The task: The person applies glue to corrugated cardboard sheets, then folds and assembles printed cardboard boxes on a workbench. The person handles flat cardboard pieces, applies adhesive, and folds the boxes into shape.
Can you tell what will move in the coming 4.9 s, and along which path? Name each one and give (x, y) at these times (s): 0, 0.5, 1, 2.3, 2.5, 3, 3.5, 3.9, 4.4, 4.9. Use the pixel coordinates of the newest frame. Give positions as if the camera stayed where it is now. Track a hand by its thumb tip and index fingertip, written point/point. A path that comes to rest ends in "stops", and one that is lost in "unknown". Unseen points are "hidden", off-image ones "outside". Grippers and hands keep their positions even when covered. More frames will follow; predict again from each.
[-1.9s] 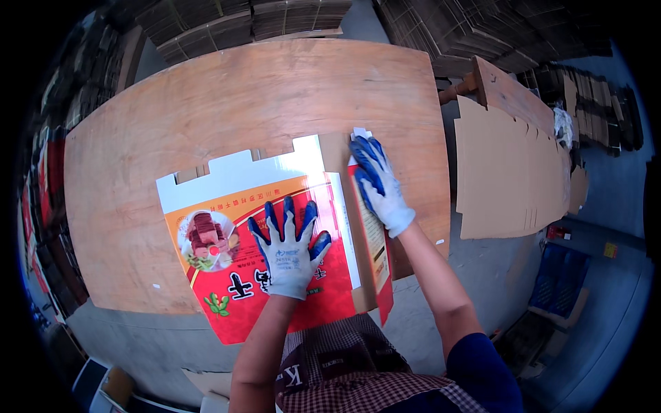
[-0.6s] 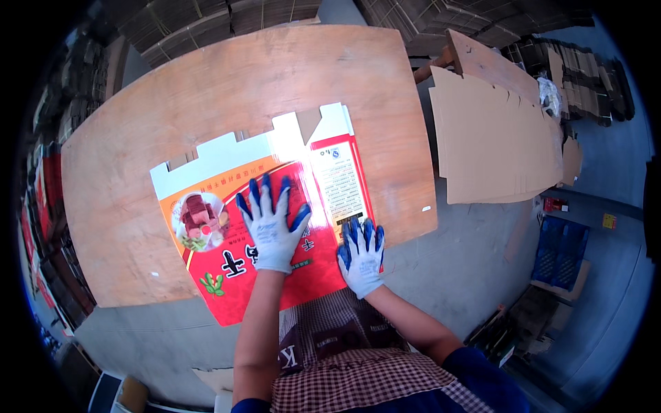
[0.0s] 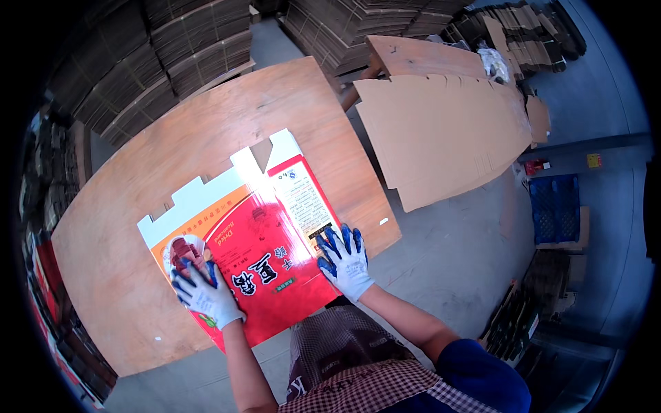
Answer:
red printed cardboard box: (442, 136) (440, 132) (435, 138) (262, 244) (252, 246) (242, 251) (240, 253) (245, 249) (250, 243) (250, 243)
red printed cardboard box: hidden hidden (439, 128) (439, 128) (439, 128) (439, 128) (439, 128) (439, 128) (444, 131) (455, 113)
left hand: (214, 265)/(187, 261) (238, 263)/(219, 245) (242, 258)/(224, 243) (283, 235)/(263, 211) (280, 237)/(261, 215) (284, 236)/(265, 217) (283, 234)/(264, 214) (277, 236)/(260, 213) (261, 247)/(249, 225) (238, 275)/(215, 255)
right hand: (320, 262)/(318, 237) (385, 192)/(397, 163) (475, 206)/(480, 177) (383, 200)/(379, 193) (363, 194)/(353, 188) (270, 185)/(262, 167) (268, 181)/(263, 162) (300, 242)/(299, 218) (384, 191)/(399, 159) (430, 172)/(436, 146)

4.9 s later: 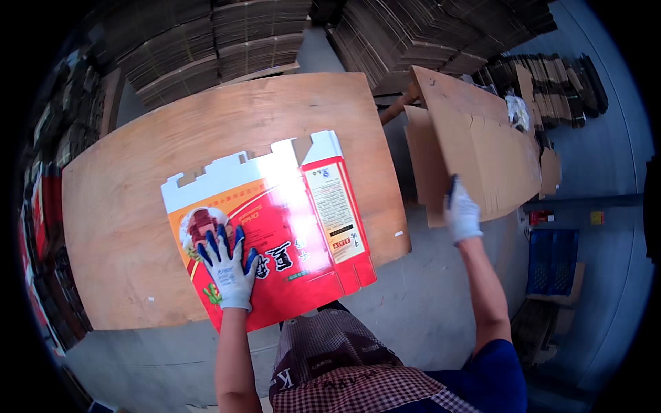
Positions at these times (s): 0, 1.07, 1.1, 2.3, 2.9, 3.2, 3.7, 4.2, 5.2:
red printed cardboard box: (477, 150) (270, 237) (271, 238) (270, 221) (264, 223) (267, 218) (276, 211) (280, 208) (282, 218)
left hand: (255, 256)/(237, 231) (190, 257)/(180, 241) (194, 255)/(181, 241) (311, 230)/(296, 204) (309, 227)/(293, 198) (302, 209)/(286, 183) (300, 153)/(296, 137) (300, 149)/(297, 138) (224, 188)/(196, 166)
right hand: (448, 196)/(457, 175) (353, 260)/(358, 230) (352, 261)/(358, 231) (334, 176)/(333, 154) (313, 179)/(309, 160) (316, 179)/(311, 162) (314, 176)/(312, 160) (313, 175)/(311, 161) (337, 253)/(359, 226)

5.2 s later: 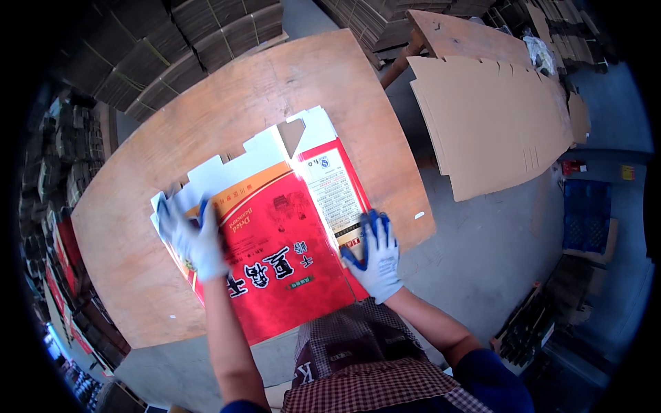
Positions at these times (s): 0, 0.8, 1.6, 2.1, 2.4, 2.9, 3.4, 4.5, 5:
red printed cardboard box: (490, 124) (489, 113) (370, 163) (280, 207) (280, 210) (280, 225) (285, 225) (277, 229) (278, 227)
left hand: (207, 203)/(172, 191) (233, 266)/(212, 254) (263, 235)/(239, 219) (215, 257)/(224, 243) (217, 249)/(217, 245) (216, 264)/(192, 259) (309, 216)/(287, 188) (312, 214)/(292, 194) (280, 133)/(270, 114)
right hand: (347, 249)/(368, 216) (407, 173)/(433, 140) unknown

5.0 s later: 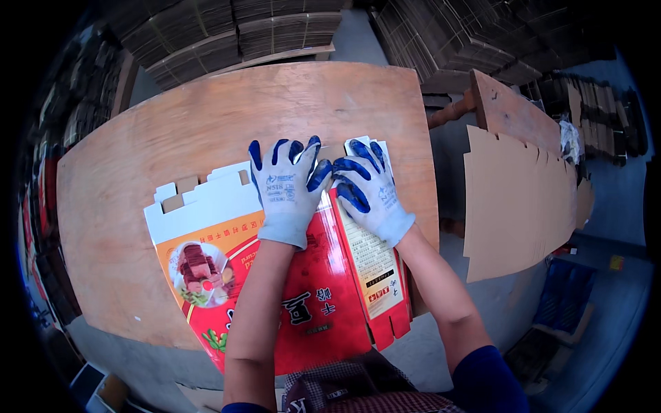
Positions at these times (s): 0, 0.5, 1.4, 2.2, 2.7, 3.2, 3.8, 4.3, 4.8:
red printed cardboard box: (284, 266) (282, 263) (287, 255) (286, 247) (286, 247) hidden hidden hidden hidden
red printed cardboard box: (516, 201) (516, 201) (516, 201) (513, 200) (537, 207) (289, 258) (292, 251) (286, 257) (287, 259)
left hand: (320, 167)/(316, 141) (318, 161)/(310, 144) (335, 166)/(328, 130) (198, 259)/(163, 250) (231, 272)/(204, 249) (182, 280)/(185, 259) (330, 263)/(315, 225) (327, 269)/(313, 235) unknown
right hand: (342, 192)/(338, 173) (340, 192)/(336, 172) (346, 239)/(361, 210) (441, 244)/(475, 219) (586, 305)/(597, 283) (406, 296)/(410, 268) (384, 291)/(399, 269) (416, 226)/(415, 203) (350, 191)/(348, 173)

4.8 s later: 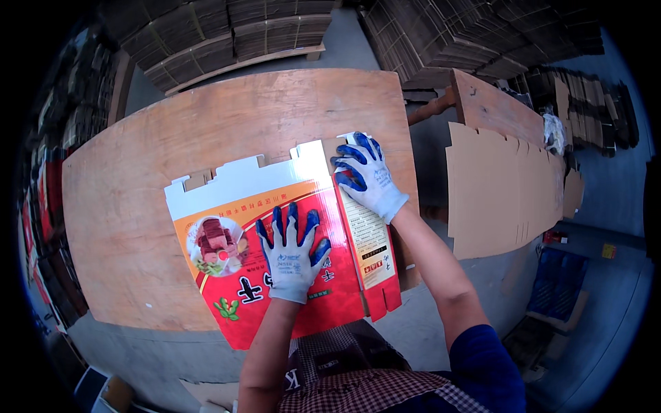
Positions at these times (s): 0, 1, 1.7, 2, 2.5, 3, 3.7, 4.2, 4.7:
red printed cardboard box: (503, 190) (503, 190) (514, 201) (501, 220) (310, 232) (289, 244) (300, 246) (290, 243) (289, 241)
right hand: (342, 180)/(340, 165) (357, 289)/(361, 267) (502, 233)/(512, 213) (596, 311)/(599, 276) (381, 270)/(394, 239) (362, 278)/(377, 248) (437, 232)/(429, 224) (349, 180)/(348, 160) (346, 180)/(345, 164)

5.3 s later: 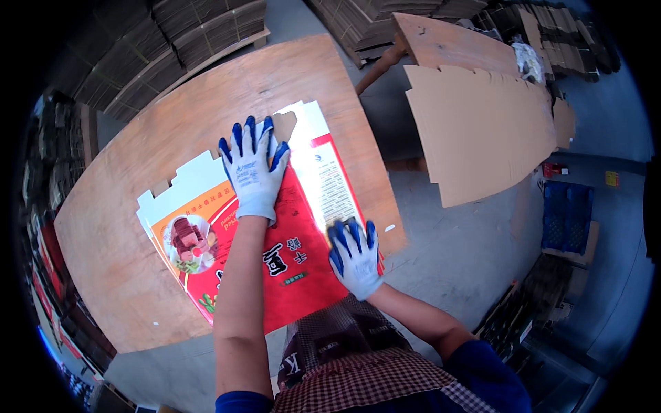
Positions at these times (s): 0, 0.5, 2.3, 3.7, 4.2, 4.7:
red printed cardboard box: (479, 128) (483, 131) (266, 237) (259, 230) (263, 224) (263, 224)
left hand: (283, 149)/(266, 122) (217, 263)/(188, 252) (299, 214)/(277, 187) (297, 219)/(273, 196) (290, 218)/(266, 190) (282, 222)/(262, 196)
right hand: (332, 254)/(331, 230) (419, 170)/(440, 145) (397, 203)/(409, 183) (301, 161)/(298, 136) (371, 255)/(375, 231) (441, 169)/(452, 147)

